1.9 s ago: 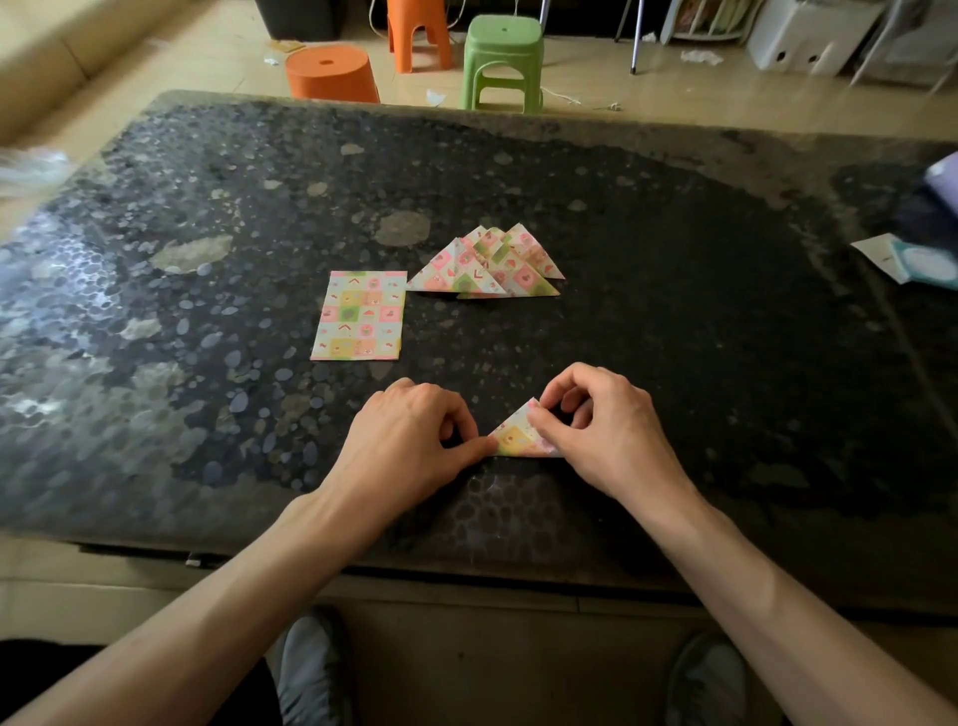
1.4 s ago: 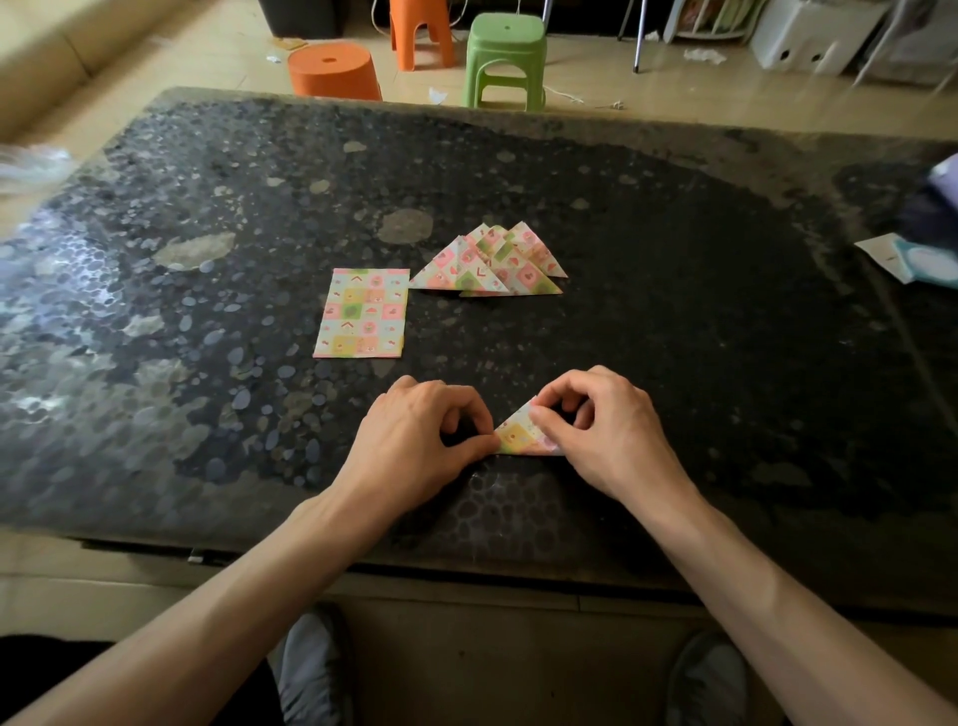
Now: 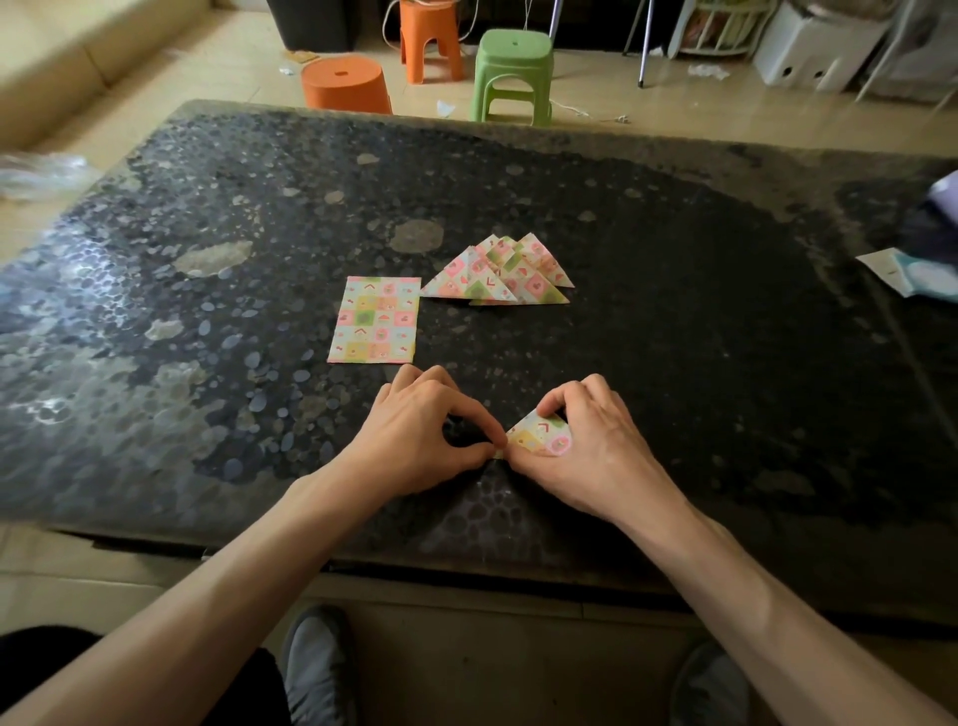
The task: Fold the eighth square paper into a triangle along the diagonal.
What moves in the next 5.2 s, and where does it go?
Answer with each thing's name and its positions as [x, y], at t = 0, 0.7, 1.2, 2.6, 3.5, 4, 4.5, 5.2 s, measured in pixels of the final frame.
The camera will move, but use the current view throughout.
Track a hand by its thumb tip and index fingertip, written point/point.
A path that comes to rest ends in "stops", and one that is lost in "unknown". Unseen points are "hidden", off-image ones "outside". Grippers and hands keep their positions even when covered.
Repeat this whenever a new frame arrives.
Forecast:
pastel patterned paper triangle: [542, 436] [545, 437] [550, 437] [562, 439] [564, 441] [549, 443] [554, 397] [561, 352]
left hand: [504, 445]/[513, 431] [516, 443]/[508, 431] [520, 439]/[533, 424] [562, 449]/[551, 434] [578, 446]/[553, 436] [540, 459]/[516, 422] [520, 400]/[516, 421] [521, 376]/[523, 392]
right hand: [499, 447]/[538, 404] [506, 449]/[541, 408] [521, 448]/[542, 411] [562, 449]/[578, 415] [604, 465]/[584, 422] [571, 451]/[578, 412] [563, 408]/[566, 399] [583, 369]/[580, 373]

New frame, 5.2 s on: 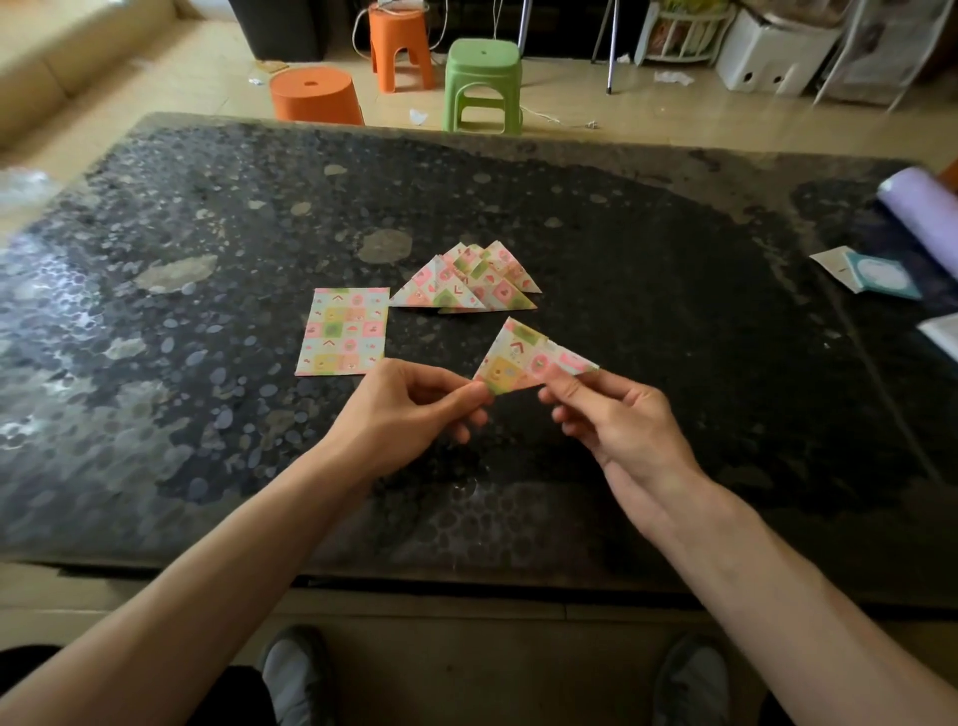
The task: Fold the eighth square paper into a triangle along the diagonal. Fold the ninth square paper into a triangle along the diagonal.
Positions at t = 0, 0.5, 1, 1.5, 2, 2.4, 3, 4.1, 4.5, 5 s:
pastel patterned paper triangle: [524, 358] [525, 375] [475, 396] [478, 297] [476, 306] stops
pastel patterned paper with white back: [344, 331] [344, 331] [344, 331] [344, 331] [348, 334] [317, 352] [426, 407] [489, 429] stops
pastel patterned square paper: hidden hidden hidden hidden hidden [356, 333] [368, 350] stops
left hand: [485, 383]/[488, 399] [500, 382]/[504, 386] [465, 365]/[468, 364] [394, 359]/[391, 316] [378, 372]/[356, 357] [312, 394]/[319, 388] [429, 389]/[424, 426] [502, 454]/[495, 461] [493, 428]/[471, 455] [489, 419]/[454, 446]
right hand: [546, 375]/[543, 378] [527, 381]/[527, 386] [513, 393]/[511, 389] [505, 296]/[512, 291] [480, 321]/[492, 310] [447, 363]/[449, 340] [456, 427]/[451, 409] [555, 461]/[554, 455] [545, 440]/[552, 439] [542, 428]/[553, 430]

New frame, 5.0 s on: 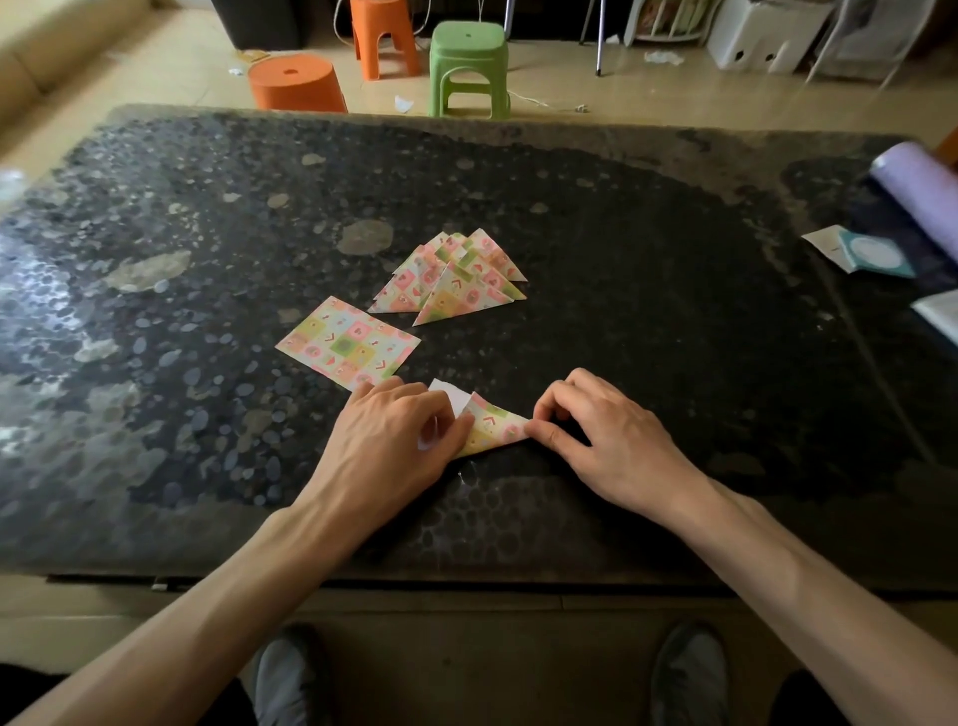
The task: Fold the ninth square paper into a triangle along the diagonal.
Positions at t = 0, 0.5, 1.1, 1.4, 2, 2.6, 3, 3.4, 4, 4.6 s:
left hand: [471, 413]/[438, 441] [470, 418]/[439, 425] [466, 446]/[486, 422] stops
right hand: [527, 421]/[539, 422] [514, 418]/[540, 423] [512, 419]/[540, 422] [519, 412]/[539, 419] [523, 410]/[539, 416] [529, 459]/[518, 422] [531, 457]/[519, 423] [533, 456]/[521, 423] [530, 457]/[518, 423] [543, 445]/[534, 421]

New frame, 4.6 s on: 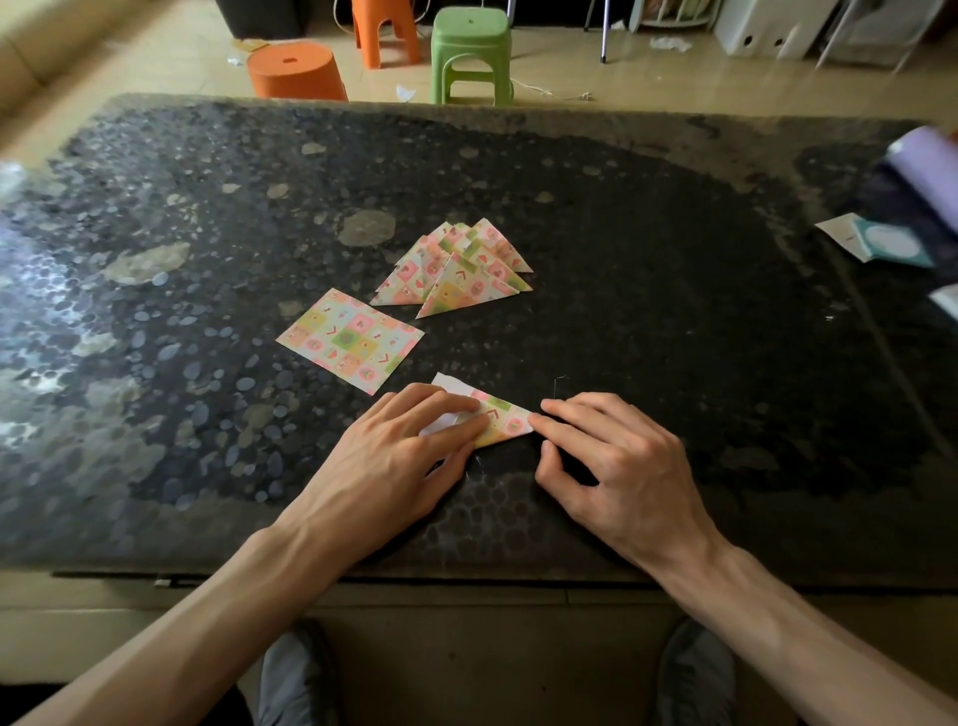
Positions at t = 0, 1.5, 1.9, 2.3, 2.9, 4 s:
right hand: [550, 440]/[540, 415] [552, 436]/[542, 415] [554, 432]/[547, 403] [561, 431]/[549, 416] [561, 429]/[553, 420] [554, 428]/[558, 436]

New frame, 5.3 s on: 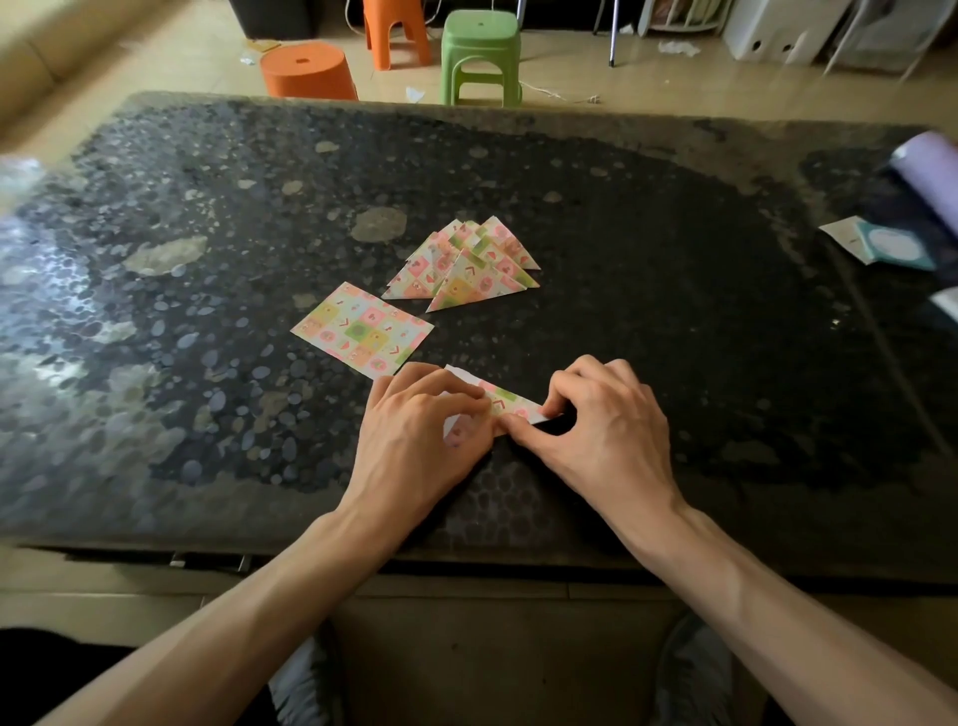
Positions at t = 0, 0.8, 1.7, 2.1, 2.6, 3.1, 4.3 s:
pastel patterned paper with white back: [489, 404] [483, 408] [475, 411] [467, 409] [468, 410] [469, 409] [481, 407]
left hand: [498, 419]/[488, 414] [463, 433]/[487, 406] [458, 436]/[484, 380] [448, 438]/[474, 356] [445, 442]/[470, 358] [460, 436]/[476, 354] [468, 435]/[496, 404]
right hand: [503, 421]/[553, 425] [488, 424]/[548, 419] [477, 431]/[540, 405] [459, 430]/[512, 356] [455, 431]/[519, 350] [467, 423]/[522, 345] [527, 403]/[535, 330]

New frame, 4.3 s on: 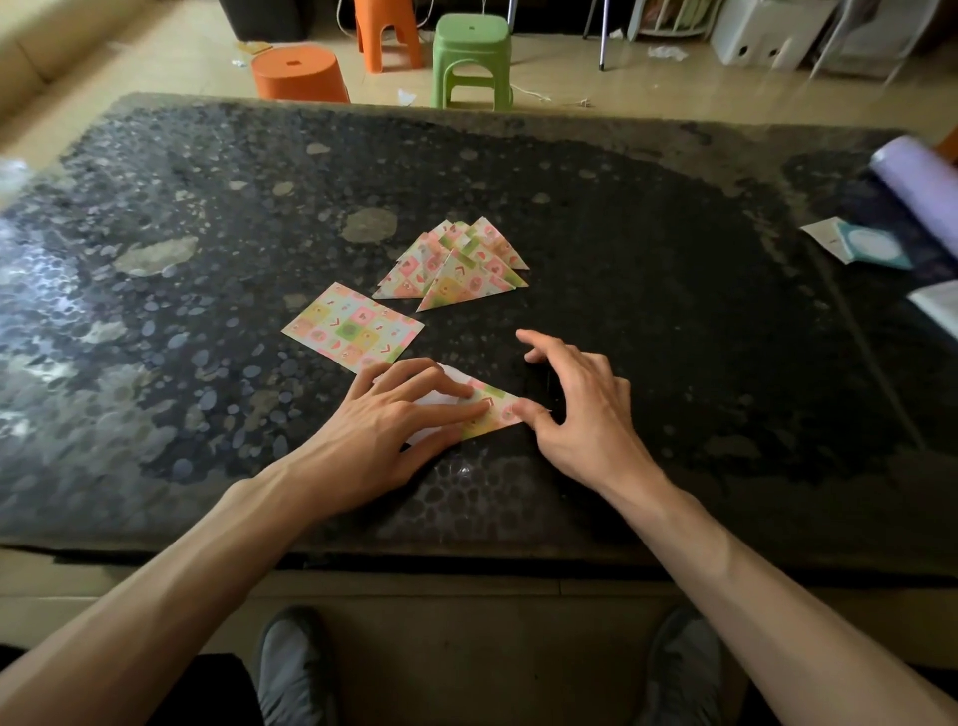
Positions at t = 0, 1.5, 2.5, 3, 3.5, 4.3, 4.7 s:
left hand: [457, 432]/[485, 401] [446, 440]/[475, 404] [446, 451]/[464, 383] [444, 434]/[458, 403] [450, 440]/[462, 398] [458, 448]/[482, 439] [458, 444]/[475, 422]
right hand: [516, 400]/[523, 328] [472, 416]/[521, 339] [508, 397]/[510, 376] [474, 428]/[495, 387] [480, 420]/[494, 394] [511, 375]/[496, 357] [494, 454]/[481, 426]

